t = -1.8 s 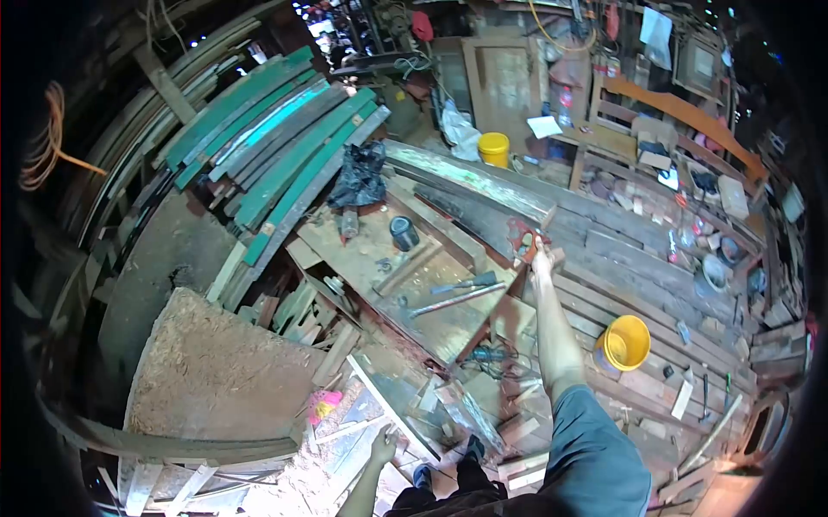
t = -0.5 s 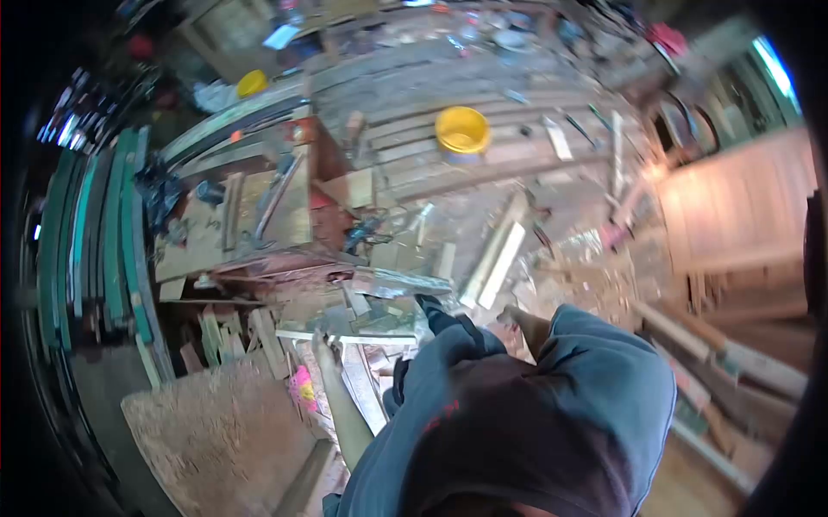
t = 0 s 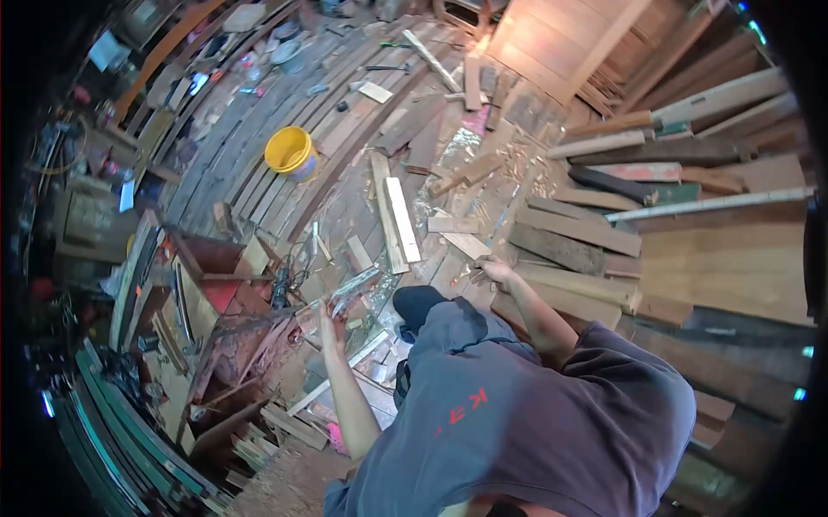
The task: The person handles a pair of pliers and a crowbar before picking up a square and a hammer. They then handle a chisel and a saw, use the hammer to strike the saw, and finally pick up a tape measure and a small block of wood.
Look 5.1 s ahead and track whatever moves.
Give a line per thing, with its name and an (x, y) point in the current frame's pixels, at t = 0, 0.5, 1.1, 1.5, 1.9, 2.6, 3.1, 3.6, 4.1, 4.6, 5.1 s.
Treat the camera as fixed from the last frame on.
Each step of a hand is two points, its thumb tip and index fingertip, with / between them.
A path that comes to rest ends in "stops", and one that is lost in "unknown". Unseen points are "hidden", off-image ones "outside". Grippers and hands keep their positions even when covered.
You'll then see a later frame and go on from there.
left hand: (320, 301)/(330, 295) (591, 214)/(588, 210) (720, 137)/(716, 141) (677, 57)/(675, 65) (638, 18)/(638, 24) (537, 18)/(538, 20) (524, 10)/(526, 13) outside outside outside outside
right hand: (476, 263)/(473, 267) (546, 287)/(543, 290) (590, 239)/(585, 241) (599, 202)/(595, 203) (611, 157)/(606, 159) (595, 78)/(592, 80) (590, 49)/(588, 50) (550, 15)/(548, 18) outside outside outside

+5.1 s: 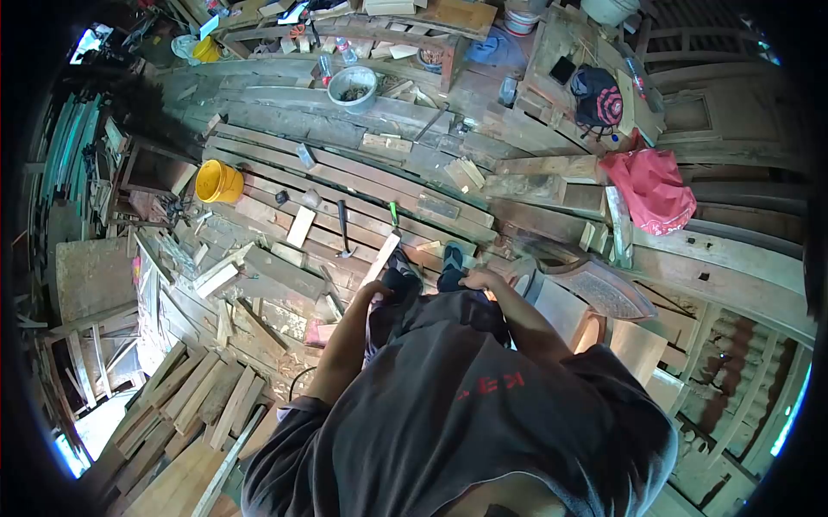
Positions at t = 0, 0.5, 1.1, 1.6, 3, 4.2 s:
left hand: (390, 295)/(380, 296) (380, 281)/(371, 287) (422, 225)/(411, 234) (450, 177)/(438, 187) (380, 135)/(379, 139) (372, 121)/(372, 125)
right hand: (461, 281)/(471, 281) (468, 267)/(473, 268) (516, 205)/(517, 208) (519, 193)/(522, 195) (415, 128)/(428, 134) (407, 107)/(411, 108)

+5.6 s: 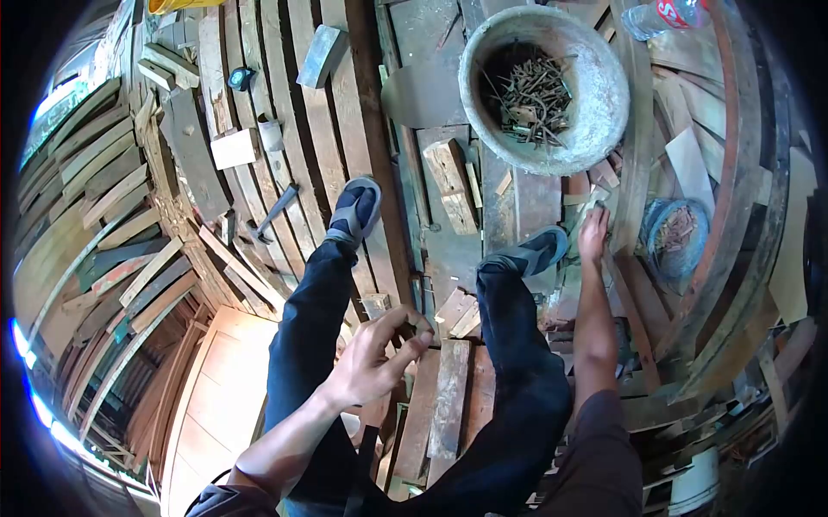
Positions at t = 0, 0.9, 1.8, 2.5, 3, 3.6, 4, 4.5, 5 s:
claw hammer with long metal handle: hidden (550, 408) (166, 336) (117, 400) (105, 407) (81, 386) (112, 267) (159, 221) (140, 246)
gray rectangular block: (322, 57) (322, 57) (322, 57) (322, 57) (322, 57) (322, 57) (322, 57) (322, 53) (189, 86)
left hand: (427, 339)/(424, 335) (452, 346)/(461, 348) (184, 311)/(190, 316) (122, 367)/(126, 378) (116, 366)/(122, 383) (108, 345)/(113, 362) (149, 249)/(155, 263) (182, 219)/(184, 232) (169, 235)/(175, 246)
right hand: (589, 215)/(593, 210) (534, 329)/(544, 336) (123, 413)/(109, 384) unknown

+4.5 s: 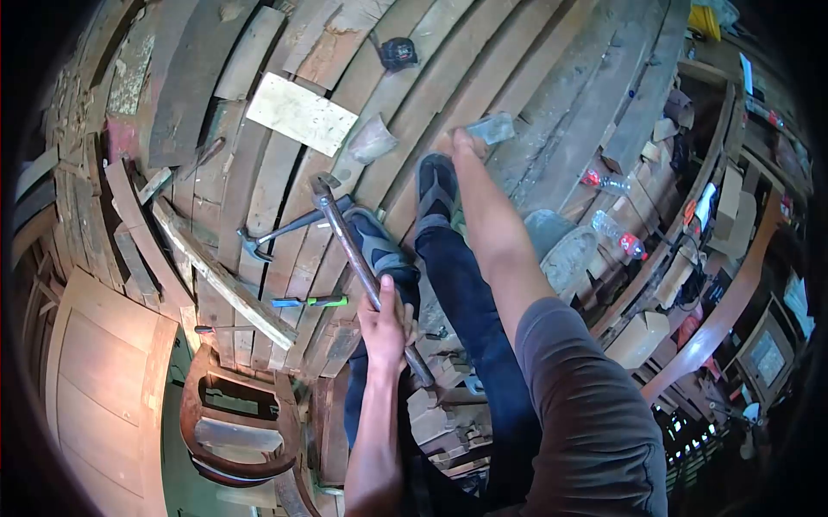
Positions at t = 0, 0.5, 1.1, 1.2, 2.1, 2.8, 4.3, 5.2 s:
claw hammer with long metal handle: (367, 277) (419, 343) hidden hidden hidden hidden hidden hidden
gray rectangular block: (486, 131) (534, 143) hidden hidden (739, 335) hidden hidden hidden
left hand: (387, 278)/(390, 301) (435, 325)/(437, 339) unknown
right hand: (462, 131)/(473, 146) (557, 166)/(528, 157) unknown

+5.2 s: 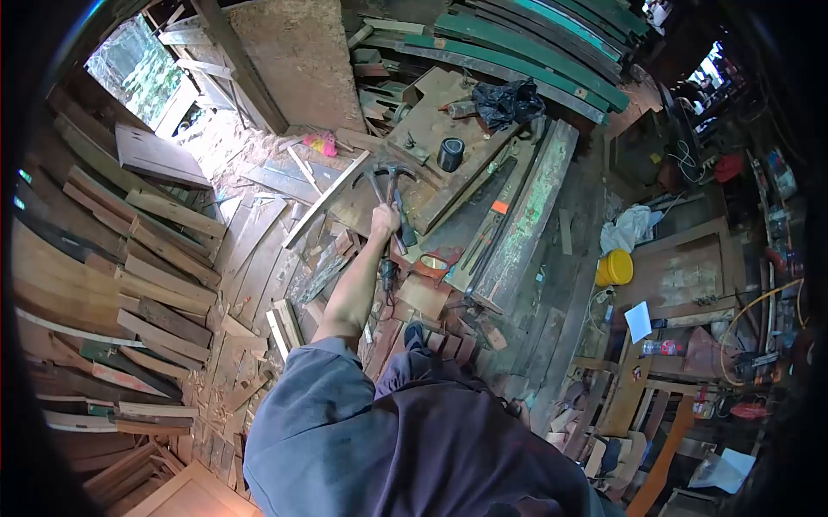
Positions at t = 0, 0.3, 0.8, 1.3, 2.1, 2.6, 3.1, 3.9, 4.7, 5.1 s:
gray rectangular block: hidden hidden hidden hidden (525, 392) (524, 302) (511, 275) stops
dark-handled chisel: (405, 225) (405, 225) (405, 225) (405, 225) hidden hidden (405, 220) (361, 220) (378, 217) (378, 217)
left hand: (398, 202)/(388, 211) (407, 200)/(401, 209) (408, 198)/(400, 202) (399, 221)/(386, 204) (409, 228)/(405, 233) (414, 235)/(407, 228) (414, 228)/(404, 215) (355, 232)/(348, 232) (396, 234)/(385, 243) (401, 234)/(392, 246)

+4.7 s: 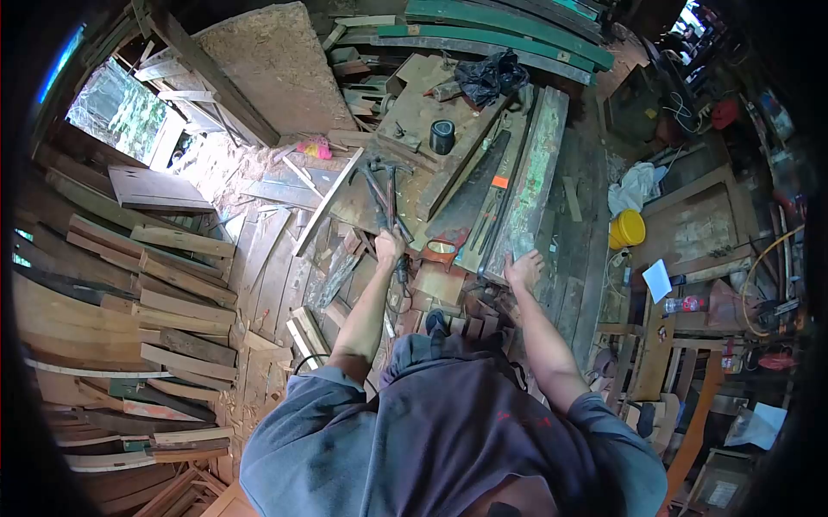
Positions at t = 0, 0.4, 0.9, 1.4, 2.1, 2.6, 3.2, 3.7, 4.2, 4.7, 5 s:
claw hammer with long metal handle: (392, 202) (392, 202) (403, 197) (398, 196) (436, 166) (510, 229) (542, 224) (581, 336) (569, 413) stops
small orange rectangular piece: (499, 182) (499, 182) (499, 182) (499, 182) (499, 182) (499, 182) (499, 182) (499, 182) (499, 182) (505, 182) (519, 158)
left hand: (398, 224)/(389, 235) (403, 223)/(397, 236) (417, 216)/(413, 229) (403, 212)/(406, 222) (424, 208)/(419, 227) (490, 260)/(478, 268) (516, 256)/(502, 264) (536, 288)/(537, 282) (497, 187)/(503, 174) (498, 185)/(505, 173) (517, 167)/(521, 152)
right hand: (510, 255)/(533, 255) (510, 254)/(533, 255) (510, 255)/(533, 255) (510, 254)/(533, 255) (513, 254)/(534, 256) (516, 254)/(536, 251) (548, 240)/(533, 242) (593, 324)/(588, 337) (566, 422)/(562, 428) stops

